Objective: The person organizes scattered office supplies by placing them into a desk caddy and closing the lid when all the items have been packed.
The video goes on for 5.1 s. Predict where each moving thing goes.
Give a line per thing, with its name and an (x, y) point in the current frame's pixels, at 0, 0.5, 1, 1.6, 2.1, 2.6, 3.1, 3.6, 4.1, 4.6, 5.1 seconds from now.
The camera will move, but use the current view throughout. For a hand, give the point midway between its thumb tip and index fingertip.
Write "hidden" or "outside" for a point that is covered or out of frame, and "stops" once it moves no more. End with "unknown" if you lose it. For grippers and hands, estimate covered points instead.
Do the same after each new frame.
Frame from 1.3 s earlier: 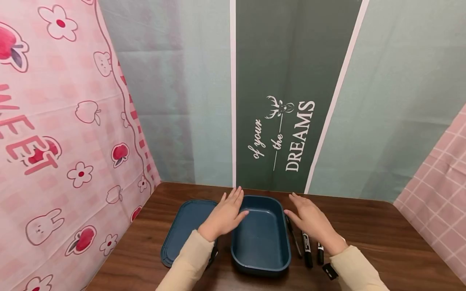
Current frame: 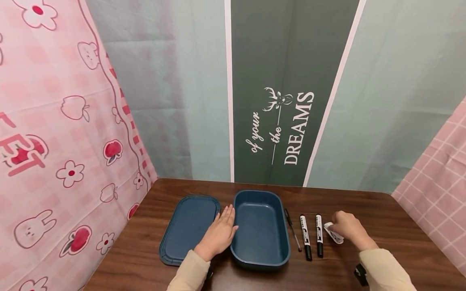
small white stapler: (334, 233) (333, 233) (333, 232) (332, 232) (333, 232) (334, 233) (335, 232) (336, 231) (331, 224) (323, 218) (313, 214)
right hand: (341, 231) (340, 233) (340, 233) (339, 232) (339, 232) (339, 234) (343, 234) (340, 232) (336, 222) (326, 216) (316, 211)

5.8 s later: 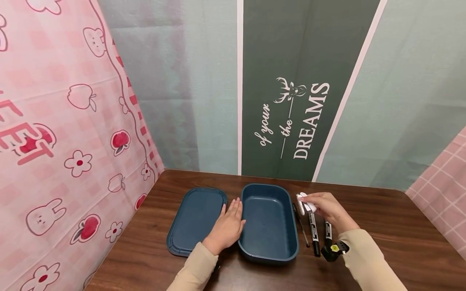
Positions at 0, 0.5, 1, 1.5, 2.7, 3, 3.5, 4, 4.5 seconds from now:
small white stapler: (305, 204) (293, 202) (282, 202) (274, 202) (256, 210) (257, 206) stops
right hand: (306, 201) (295, 200) (282, 201) (274, 201) (257, 210) (259, 207) (259, 206) (259, 206) (261, 197)

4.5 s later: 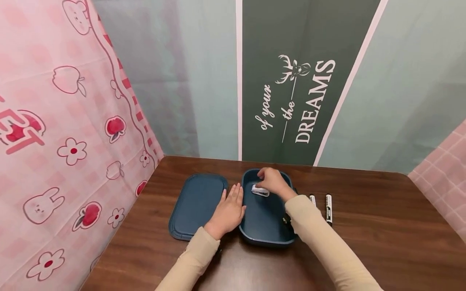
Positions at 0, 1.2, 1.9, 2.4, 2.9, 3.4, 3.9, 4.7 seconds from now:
right hand: (262, 182) (309, 175) (335, 192) (338, 201) (332, 203) (331, 205) (333, 206) (335, 206)

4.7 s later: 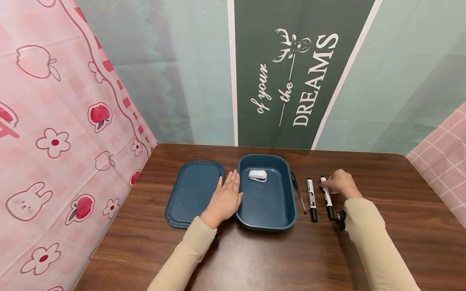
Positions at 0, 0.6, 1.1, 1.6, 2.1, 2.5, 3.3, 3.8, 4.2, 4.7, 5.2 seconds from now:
white marker with black cap: (327, 197) (328, 198) (328, 198) (329, 197) (330, 198) (332, 197) (333, 196) (331, 194) (325, 192) (316, 189) (306, 187)
right hand: (333, 190) (331, 189) (333, 186) (335, 184) (339, 184) (340, 183) (342, 181) (340, 178) (334, 175) (323, 173) (310, 172)

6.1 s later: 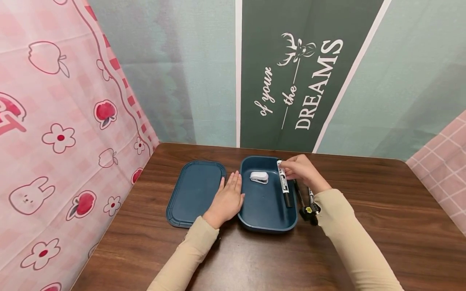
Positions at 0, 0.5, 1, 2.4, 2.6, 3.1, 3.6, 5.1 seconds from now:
white marker with black cap: (284, 184) (273, 185) (259, 191) (247, 202) stops
right hand: (286, 168) (274, 168) (262, 175) (252, 190) (252, 190) (252, 190) (252, 191) (254, 183)

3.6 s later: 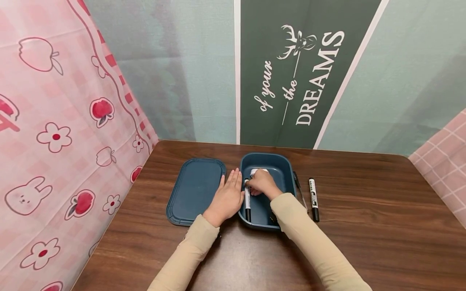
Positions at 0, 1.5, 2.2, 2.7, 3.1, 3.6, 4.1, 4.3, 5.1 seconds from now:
right hand: (253, 188) (254, 180) (255, 172) (262, 165) (278, 162) (293, 163) (304, 169) (305, 172) (319, 180)

